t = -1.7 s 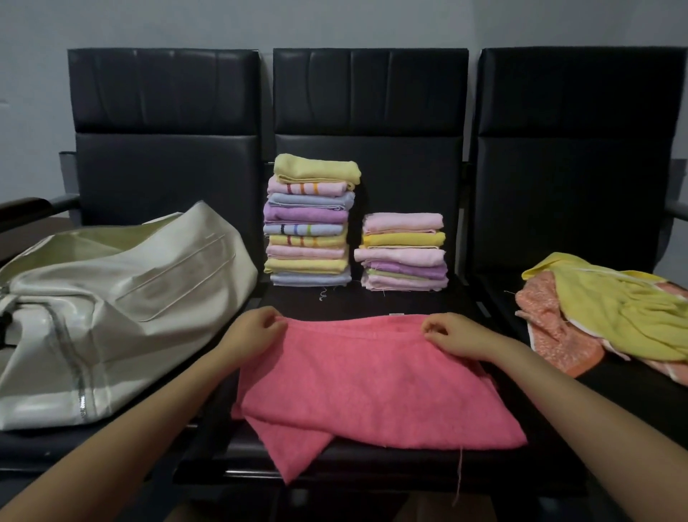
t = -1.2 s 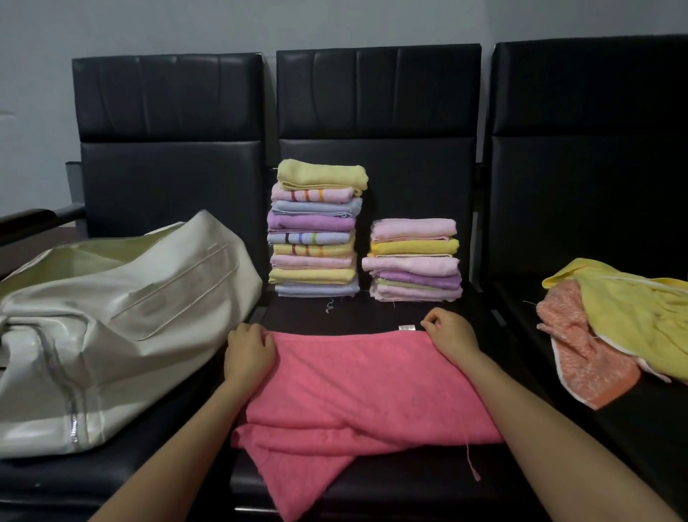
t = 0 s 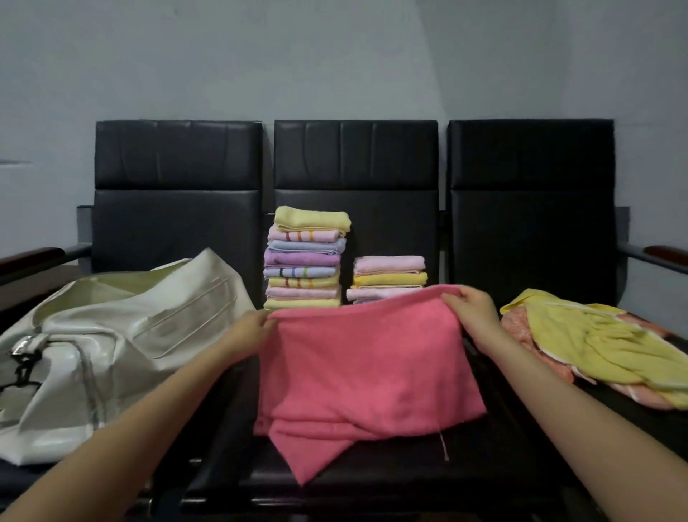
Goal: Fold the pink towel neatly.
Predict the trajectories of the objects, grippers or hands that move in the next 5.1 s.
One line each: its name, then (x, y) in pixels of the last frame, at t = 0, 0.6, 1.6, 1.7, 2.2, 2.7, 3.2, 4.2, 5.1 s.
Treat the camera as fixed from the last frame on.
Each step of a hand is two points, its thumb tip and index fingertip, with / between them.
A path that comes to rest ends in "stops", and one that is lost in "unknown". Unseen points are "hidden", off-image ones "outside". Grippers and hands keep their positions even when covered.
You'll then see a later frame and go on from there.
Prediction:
bright pink towel: (365, 371) (376, 310) (360, 406) (360, 407) (356, 426) (357, 406) (363, 415) (355, 421) (360, 414)
left hand: (272, 318)/(270, 328) (261, 190)/(269, 188) (282, 335)/(283, 338) (285, 337)/(287, 333) (277, 350)/(271, 351) (280, 425)/(270, 432) (251, 442)/(246, 431) (304, 486)/(316, 463) (340, 495)/(330, 475)
right hand: (444, 297)/(436, 288) (489, 175)/(480, 173) (422, 327)/(417, 326) (416, 329)/(420, 325) (398, 346)/(396, 332) (341, 443)/(341, 436) (345, 438)/(344, 436) (362, 431)/(361, 441) (379, 450)/(383, 452)

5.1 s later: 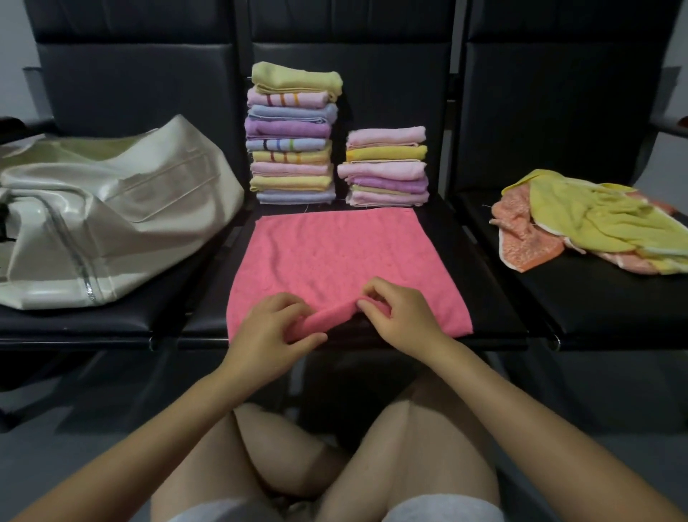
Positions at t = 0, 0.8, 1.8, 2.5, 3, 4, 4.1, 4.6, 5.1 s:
bright pink towel: (342, 269) (347, 258) (347, 249) (356, 252) (332, 244) (318, 251) (317, 254) (339, 250) (327, 251)
left hand: (321, 333)/(314, 321) (304, 277)/(287, 282) (269, 209)/(271, 213) (295, 222)/(298, 210) (364, 244)/(364, 239) (333, 241)/(326, 226) (333, 237)/(327, 222) (303, 224)/(319, 233) (308, 244)/(299, 214)
right hand: (359, 300)/(363, 302) (435, 258)/(444, 272) (430, 204)/(425, 210) (411, 226)/(433, 242) (425, 227)/(422, 226) (357, 243)/(374, 239) (355, 245)/(374, 246) (341, 211)/(342, 217) (337, 242)/(354, 227)

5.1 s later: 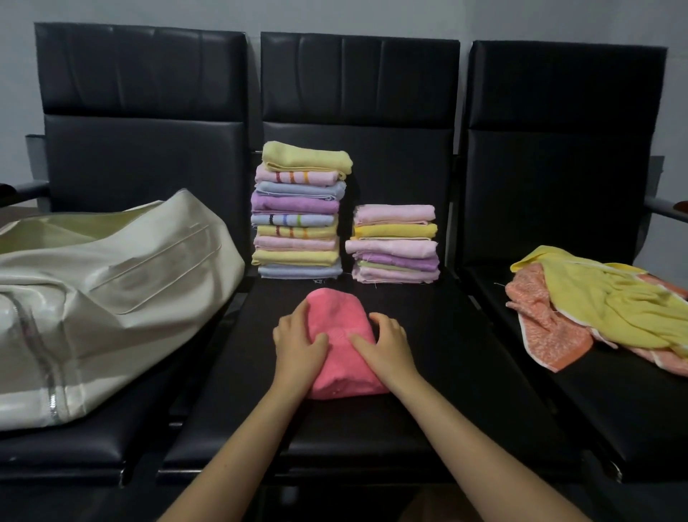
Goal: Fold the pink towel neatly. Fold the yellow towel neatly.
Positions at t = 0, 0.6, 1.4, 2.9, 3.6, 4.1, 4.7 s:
bright pink towel: (340, 347) (362, 346) (347, 367) (394, 198) (402, 201) stops
yellow towel with patterned band: (613, 299) (613, 299) (613, 299) (613, 299) (613, 299) (615, 307) (645, 182)
left hand: (318, 335)/(307, 300) (337, 329)/(328, 342) (331, 326)/(335, 330) (355, 208)/(348, 212) (549, 317)/(531, 311) (539, 313)/(526, 312) (515, 271)/(537, 285)
right hand: (350, 333)/(367, 314) (360, 338)/(364, 321) (348, 352)/(350, 332) (424, 219)/(431, 205) (625, 295)/(630, 296) (614, 281)/(612, 288) outside

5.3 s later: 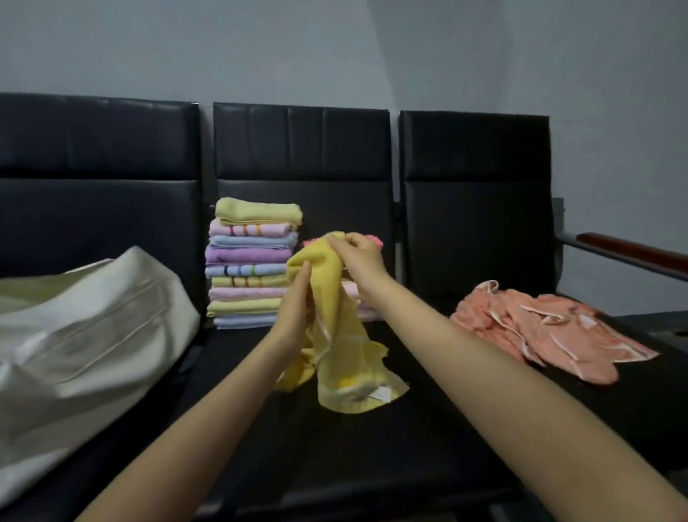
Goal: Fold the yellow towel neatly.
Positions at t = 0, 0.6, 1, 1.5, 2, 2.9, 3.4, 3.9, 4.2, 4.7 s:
yellow towel with patterned band: (339, 328) (313, 360) (326, 362) (352, 363) (350, 370) (341, 384) (331, 433) (322, 420) (318, 397) (329, 432)
left hand: (309, 261)/(327, 265) (317, 350)/(307, 342) (270, 302)/(270, 313) (305, 315)/(305, 326) (323, 363)/(321, 352) (274, 343)/(279, 342) (228, 406)/(205, 433) (278, 344)/(274, 358) (259, 317)/(260, 322) (254, 395)/(254, 389)
right hand: (328, 236)/(328, 252) (328, 345)/(329, 339) (351, 322)/(360, 343) (396, 325)/(390, 337) (391, 355)/(389, 358) (390, 347)/(388, 347) (388, 399)/(394, 399) (342, 335)/(344, 347) (349, 302)/(348, 299) (364, 379)/(379, 402)

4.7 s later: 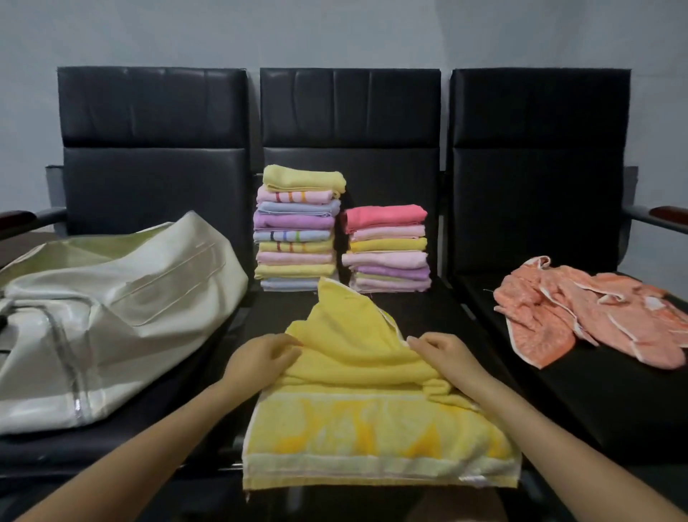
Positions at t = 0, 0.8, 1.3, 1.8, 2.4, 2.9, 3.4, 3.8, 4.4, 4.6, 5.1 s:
yellow towel with patterned band: (368, 390) (356, 389) (384, 401) (386, 402) (375, 398) (373, 393) (373, 396) (378, 393) (371, 399) (370, 392) (376, 381)
left hand: (299, 350)/(299, 345) (311, 319)/(302, 321) (342, 319)/(347, 330) (362, 299)/(367, 311) (289, 307)/(300, 297) (303, 302)/(310, 304) (302, 300)/(294, 294) (371, 407)/(368, 372) (345, 361)/(331, 374) (334, 318)/(322, 331) (346, 400)/(343, 397)
right hand: (404, 342)/(419, 365) (356, 288)/(358, 298) (445, 309)/(447, 315) (443, 321)/(447, 313) (444, 319)/(447, 327) (439, 309)/(433, 297) (431, 301)/(443, 292) (430, 313)/(437, 301) (403, 392)/(413, 378) (395, 343)/(408, 345) (375, 411)/(381, 403)

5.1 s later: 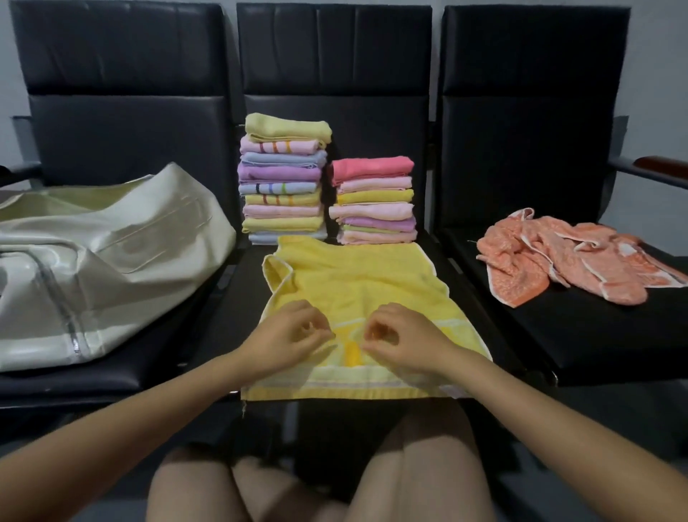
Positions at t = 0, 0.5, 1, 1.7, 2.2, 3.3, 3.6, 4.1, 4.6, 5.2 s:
yellow towel with patterned band: (360, 317) (364, 313) (364, 303) (361, 301) (361, 300) (348, 294) (349, 320) (351, 308) stops
left hand: (332, 334)/(329, 333) (329, 376)/(334, 361) (331, 329)/(333, 342) (336, 321)/(317, 344) (334, 313)/(326, 339) (296, 268)/(292, 284) (295, 287)/(286, 303) (303, 264)/(293, 274) (288, 262)/(285, 270) (293, 268)/(287, 262)
right hand: (358, 344)/(365, 337) (366, 381)/(363, 366) (362, 346)/(365, 330) (374, 330)/(369, 305) (364, 330)/(366, 334) (391, 283)/(392, 277) (404, 286)/(426, 303) (417, 288)/(421, 290) (408, 257)/(410, 261) (415, 261)/(413, 251)

